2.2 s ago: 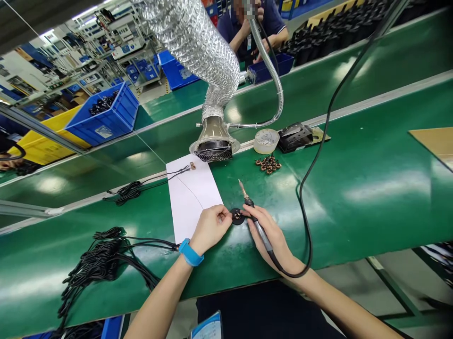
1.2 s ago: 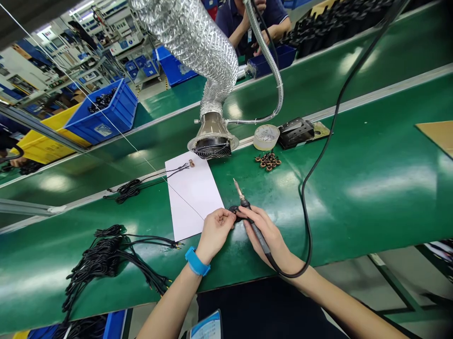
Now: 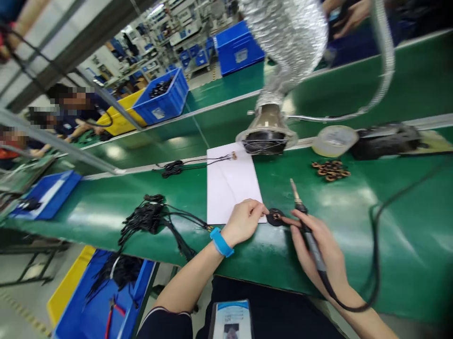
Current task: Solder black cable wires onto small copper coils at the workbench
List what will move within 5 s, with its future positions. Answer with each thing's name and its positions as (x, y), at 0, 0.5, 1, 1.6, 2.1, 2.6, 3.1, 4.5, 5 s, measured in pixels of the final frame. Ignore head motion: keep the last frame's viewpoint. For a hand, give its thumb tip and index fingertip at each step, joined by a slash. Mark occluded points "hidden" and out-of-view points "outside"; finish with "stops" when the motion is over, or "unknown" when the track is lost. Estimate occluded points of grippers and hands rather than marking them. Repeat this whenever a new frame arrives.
soldering iron: (310, 240) (299, 235) (302, 237) (301, 232) (320, 236) (326, 240) (319, 237) (305, 235) (302, 238)
bundled black cable: hidden (171, 215) (153, 210) (183, 210) (201, 215) stops
thin solder wire: (225, 179) (175, 170) (167, 161) (224, 149) (231, 176) (240, 177) (236, 177) (233, 172) (232, 177)
left hand: (262, 207)/(268, 216) (185, 214)/(188, 217) (164, 202)/(165, 204) (220, 212)/(225, 207) (250, 229)/(255, 230) (286, 233)/(285, 232) (281, 228)/(282, 229) (274, 225)/(273, 230) (275, 240)/(271, 244)
right hand: (292, 228)/(293, 210) (281, 231)/(286, 210) (282, 229)/(286, 210) (282, 228)/(286, 211) (295, 227)/(303, 213) (295, 231)/(306, 215) (290, 226)/(301, 213) (277, 230)/(289, 215) (281, 234)/(278, 222)

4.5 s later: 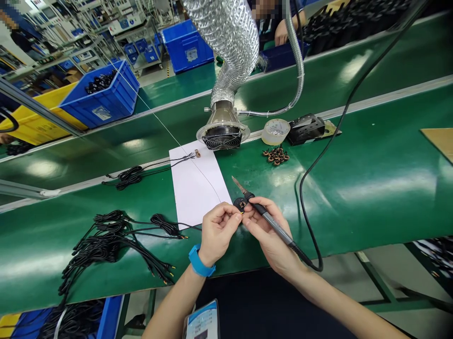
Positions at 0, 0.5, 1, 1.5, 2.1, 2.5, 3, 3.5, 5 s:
soldering iron: (268, 217) (266, 219) (262, 215) (258, 223) (301, 214) (298, 215) (301, 213) (302, 213) (261, 211)
thin solder wire: (198, 169) (198, 175) (194, 176) (187, 176) (188, 171) (190, 171) (190, 172) (191, 172) (189, 176)
left hand: (242, 214)/(242, 219) (245, 228)/(242, 232) (246, 224)/(243, 227) (245, 214)/(242, 217) (239, 199)/(238, 202) (240, 199)/(238, 202) (240, 199)/(238, 203) (240, 199)/(238, 203) (239, 202)/(237, 207)
right hand: (246, 218)/(253, 202) (249, 221)/(245, 210) (249, 214)/(241, 205) (251, 219)/(240, 209) (278, 204)/(271, 202) (274, 205)/(267, 206) (279, 204)/(271, 204) (279, 203)/(271, 203) (251, 206)/(247, 193)

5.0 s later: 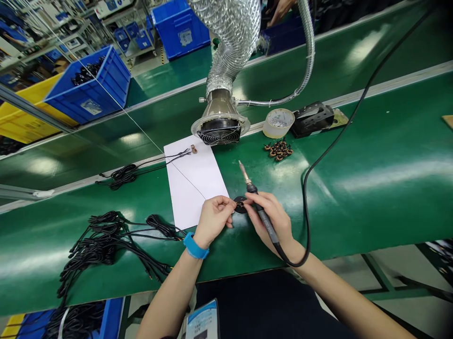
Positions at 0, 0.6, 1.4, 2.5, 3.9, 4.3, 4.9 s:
soldering iron: (262, 214) (304, 233) (303, 233) (281, 221) (257, 215) (295, 235) (299, 245)
right hand: (251, 207)/(247, 195) (280, 221)/(273, 219) (279, 220)/(271, 217) (263, 212)/(259, 203) (247, 211)/(242, 198) (272, 222)/(270, 216) (275, 230)/(270, 227)

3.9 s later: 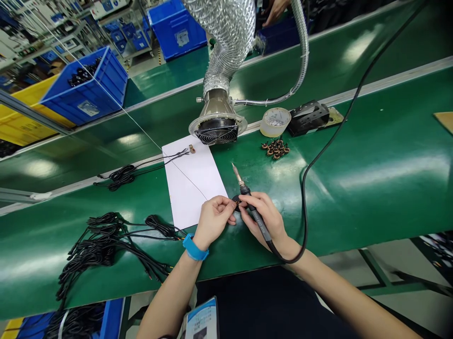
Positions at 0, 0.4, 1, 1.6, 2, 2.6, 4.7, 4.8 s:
soldering iron: (255, 213) (292, 232) (296, 241) (302, 240) (301, 239) (285, 225) (282, 207) (276, 214)
small copper coil: (239, 202) (240, 203) (240, 203) (240, 203) (240, 203) (240, 203) (266, 204) (261, 209)
left hand: (238, 202)/(235, 207) (238, 202)/(234, 206) (238, 203)/(235, 208) (239, 203)/(236, 208) (239, 203)/(236, 208) (240, 203)/(236, 208) (252, 211)/(245, 208) (251, 210)/(245, 210)
right hand: (245, 209)/(240, 196) (270, 219)/(267, 213) (273, 227)/(268, 225) (279, 227)/(274, 223) (278, 225)/(273, 220) (266, 214)/(262, 205) (259, 211)/(261, 194) (261, 213)/(259, 197)

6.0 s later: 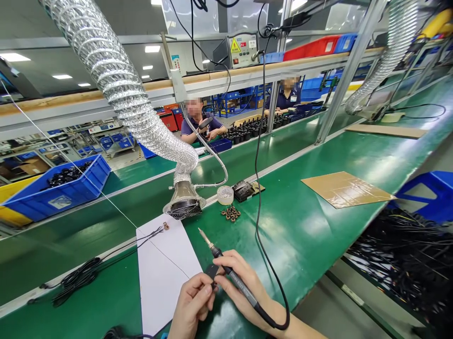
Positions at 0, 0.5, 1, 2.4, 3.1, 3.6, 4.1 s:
soldering iron: (232, 274) (230, 273) (231, 274) (227, 269) (231, 268) (232, 262) (229, 263)
bundled black cable: (120, 334) (122, 332) (121, 332) outside (117, 331) (126, 331) outside
thin solder wire: (163, 252) (163, 248) (160, 256) (156, 255) (158, 255) (154, 247) (152, 254)
left hand: (211, 282)/(213, 293) (212, 281)/(209, 294) (213, 281)/(214, 285) (210, 276)/(211, 288) (215, 277)/(213, 284) (212, 277)/(207, 284) (212, 275)/(210, 282)
right hand: (220, 278)/(213, 266) (220, 278)/(212, 264) (222, 275)/(213, 264) (217, 270)/(211, 258) (220, 271)/(213, 260) (219, 268)/(215, 255) (218, 268)/(214, 255)

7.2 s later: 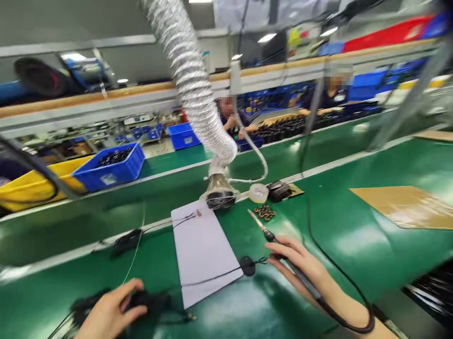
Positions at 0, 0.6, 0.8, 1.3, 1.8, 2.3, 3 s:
soldering iron: (292, 265) (204, 223) (201, 221) (199, 219) (200, 222) (235, 238) (288, 213)
small copper coil: (266, 260) hidden hidden hidden hidden (198, 215) (198, 215)
bundled black cable: (150, 301) (110, 247) (120, 243) (130, 239) (124, 242) stops
thin solder wire: (137, 245) (121, 204) (119, 202) (126, 206) (167, 201) (181, 197) hidden
left hand: (145, 309)/(144, 294) (97, 254)/(90, 247) (110, 247)/(103, 242) (121, 241)/(116, 236) (165, 242)/(164, 244) (177, 226)/(180, 227) (212, 227)/(214, 234)
right hand: (274, 258)/(265, 247) (202, 225)/(193, 218) (200, 222)/(191, 218) (201, 220)/(192, 217) (202, 220)/(193, 217) (231, 241)/(221, 233) (275, 206)/(269, 202)

